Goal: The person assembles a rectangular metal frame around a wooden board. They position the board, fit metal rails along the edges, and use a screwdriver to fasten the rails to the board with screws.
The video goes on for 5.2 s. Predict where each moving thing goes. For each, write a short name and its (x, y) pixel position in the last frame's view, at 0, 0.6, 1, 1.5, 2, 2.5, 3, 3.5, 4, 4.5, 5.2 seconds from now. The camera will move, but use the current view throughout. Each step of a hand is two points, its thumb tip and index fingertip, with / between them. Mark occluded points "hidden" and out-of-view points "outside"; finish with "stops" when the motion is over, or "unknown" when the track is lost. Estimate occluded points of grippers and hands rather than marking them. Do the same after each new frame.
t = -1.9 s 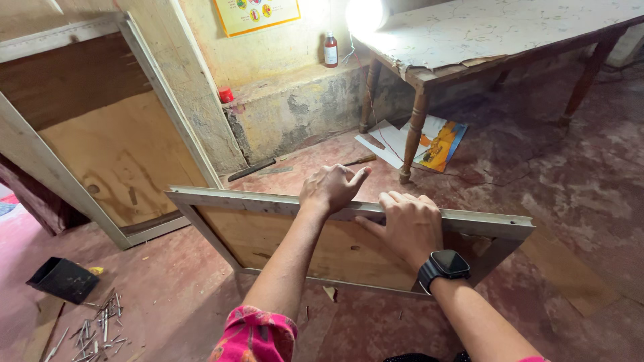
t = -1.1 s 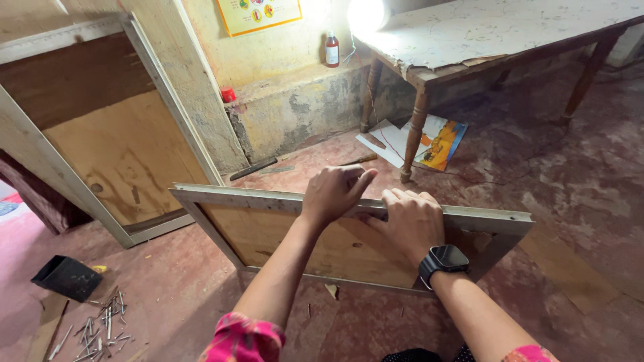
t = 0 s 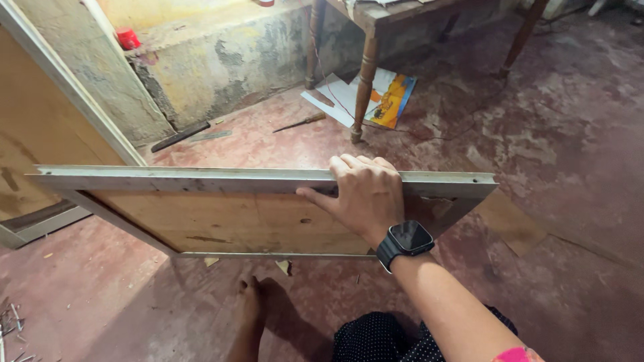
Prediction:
metal-framed wooden board: (270, 216) (283, 221) (284, 224) (292, 219) (282, 216) (284, 228) (296, 222) (310, 217) (329, 200) (343, 190) (363, 188)
blue-handled screwdriver: hidden hidden outside outside outside (192, 239) (323, 110) (328, 118) (333, 128) (352, 138) (348, 152)
small metal screw: (248, 304) (245, 302) (203, 353) outside outside hidden hidden hidden hidden hidden hidden
left hand: (256, 280)/(252, 283) (255, 301)/(244, 296) (220, 345)/(206, 343) outside outside (197, 268)/(192, 261) (324, 126)/(302, 136) (329, 130)/(307, 139) (332, 138)/(313, 150) (341, 154)/(329, 147) (332, 171)/(322, 155)
right hand: (298, 193)/(340, 180) (307, 193)/(348, 178) (317, 193)/(355, 167) (337, 172)/(356, 162) (335, 182)/(374, 161) (301, 198)/(341, 176) (333, 199)/(359, 142) (473, 209)/(470, 184) (469, 204)/(460, 184) (465, 222)/(454, 198) (482, 242)/(453, 213)

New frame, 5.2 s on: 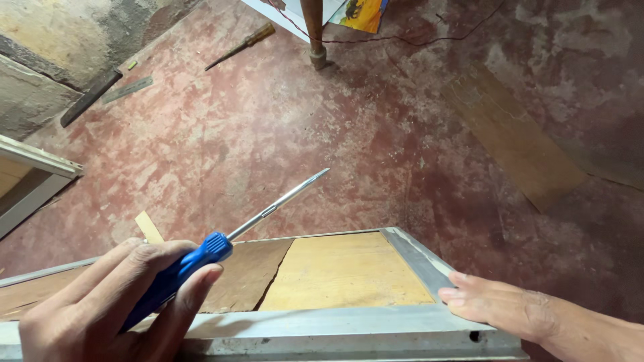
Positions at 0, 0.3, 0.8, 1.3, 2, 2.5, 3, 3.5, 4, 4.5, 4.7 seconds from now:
metal-framed wooden board: (272, 297) (236, 320) outside outside outside outside outside outside outside outside outside
blue-handled screwdriver: (225, 239) (211, 241) outside outside outside (550, 360) outside outside outside outside outside
left hand: (210, 268)/(185, 243) (197, 271)/(174, 248) outside outside outside outside/(600, 275) outside outside outside outside outside
right hand: outside/(447, 302) (474, 335)/(451, 281) (473, 328)/(458, 276) (482, 328)/(468, 276) (482, 331)/(468, 272) (477, 316)/(470, 260) (485, 335)/(472, 271) (479, 324)/(470, 284) (479, 317)/(469, 265) (477, 311)/(474, 278) (483, 320)/(474, 279)

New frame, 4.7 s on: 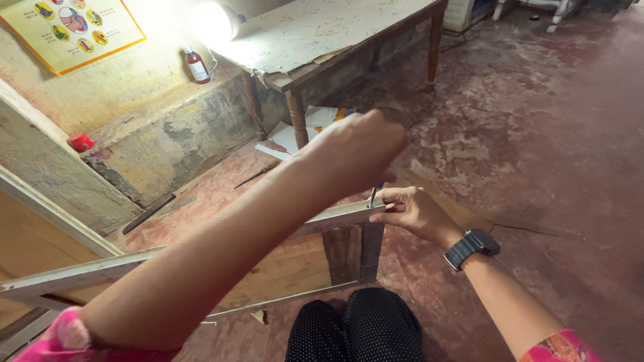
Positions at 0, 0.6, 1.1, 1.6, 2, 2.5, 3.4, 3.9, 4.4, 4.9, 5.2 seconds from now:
metal-framed wooden board: (241, 274) (240, 270) (242, 273) (238, 266) (236, 270) (237, 269) (267, 269) (244, 274) (240, 270) stops
blue-handled screwdriver: (375, 189) (369, 187) (368, 191) (357, 167) (363, 168) (370, 167) (382, 164) (375, 169) (374, 171) (370, 173) (360, 180)
left hand: (387, 178)/(380, 162) (366, 166)/(372, 175) (373, 156)/(382, 150) (367, 162)/(354, 146) (371, 161)/(367, 145) (373, 161)/(375, 149) (399, 149)/(378, 144) (385, 153)/(370, 150) (385, 157)/(372, 152) (372, 161)/(373, 151) (384, 158)/(352, 161)

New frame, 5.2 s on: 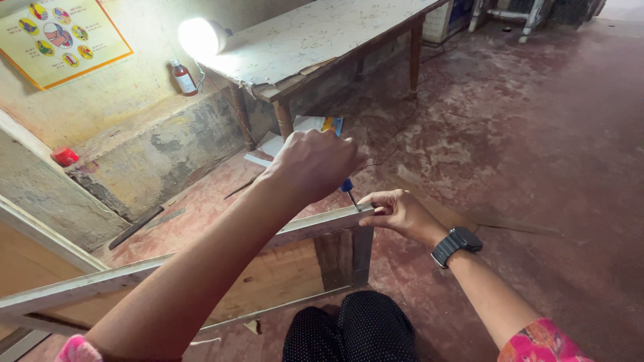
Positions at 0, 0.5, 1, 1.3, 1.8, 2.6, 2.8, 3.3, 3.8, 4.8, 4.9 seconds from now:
metal-framed wooden board: (233, 280) (232, 280) (233, 278) (232, 278) (232, 279) (231, 281) (231, 281) (224, 286) stops
blue-handled screwdriver: (346, 186) (354, 178) (356, 178) (357, 177) (363, 178) (353, 191) (357, 164) (151, 199) (137, 264) (142, 259) (142, 259)
left hand: (368, 164)/(338, 168) (368, 165)/(356, 148) (363, 169)/(354, 158) (355, 169)/(366, 163) (375, 173)/(375, 160) (361, 174)/(357, 174) (374, 144)/(355, 147) (187, 203)/(171, 191) (161, 274)/(148, 262) (163, 270)/(150, 259) (164, 271)/(152, 257)
right hand: (363, 224)/(356, 209) (363, 224)/(356, 210) (363, 224)/(356, 209) (363, 225)/(357, 209) (363, 224)/(357, 210) (362, 222)/(356, 209) (362, 222)/(356, 208) (359, 222)/(353, 207) (359, 221)/(357, 208) (156, 284)/(155, 237) (160, 285)/(159, 244)

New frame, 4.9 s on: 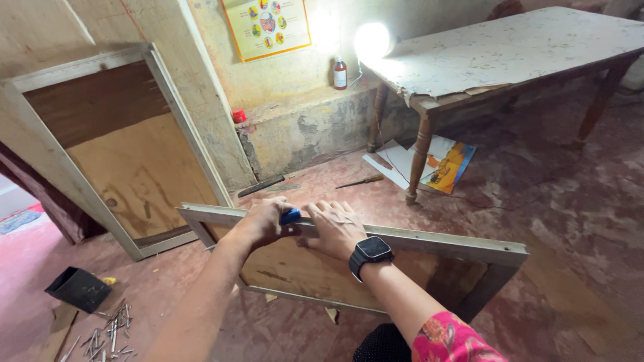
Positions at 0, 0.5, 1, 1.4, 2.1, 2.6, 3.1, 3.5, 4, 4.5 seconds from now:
metal-framed wooden board: (340, 269) (339, 266) (344, 264) (333, 257) (307, 253) (304, 251) (306, 253) (312, 253) stops
blue-handled screwdriver: (287, 216) (282, 209) (262, 206) (227, 198) (160, 191) (147, 193) (148, 192) (153, 190) (156, 210) (137, 318)
left hand: (299, 234)/(293, 218) (299, 232)/(297, 216) (299, 232)/(295, 219) (284, 233)/(284, 201) (235, 216)/(234, 203) (234, 216)/(233, 202) (229, 213)/(233, 198) (231, 210)/(235, 199) (230, 229)/(222, 198) outside
right hand: (299, 245)/(307, 210) (304, 246)/(310, 216) (307, 239)/(307, 215) (313, 233)/(313, 214) (239, 229)/(245, 202) (249, 222)/(253, 209) (252, 221)/(251, 204) (246, 225)/(248, 201) (284, 230)/(275, 198) (282, 231)/(273, 201)

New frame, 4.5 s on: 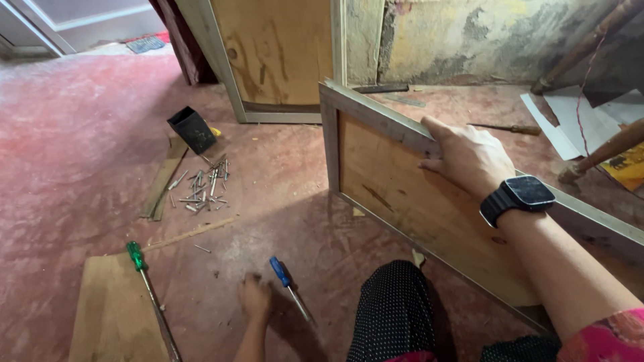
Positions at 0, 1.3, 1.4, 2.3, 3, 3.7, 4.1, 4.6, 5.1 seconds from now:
metal-framed wooden board: (458, 211) (464, 219) (458, 218) (459, 221) (462, 223) stops
small metal screw: hidden (325, 71) (324, 77) hidden (329, 87) (329, 87) (329, 87) hidden hidden
left hand: (268, 283)/(256, 276) (319, 61)/(318, 59) (323, 65)/(325, 62) (329, 81)/(324, 79) (328, 77)/(324, 77) (328, 81)/(325, 81) (322, 80)/(330, 80) (330, 84)/(330, 79) (328, 85)/(321, 83)

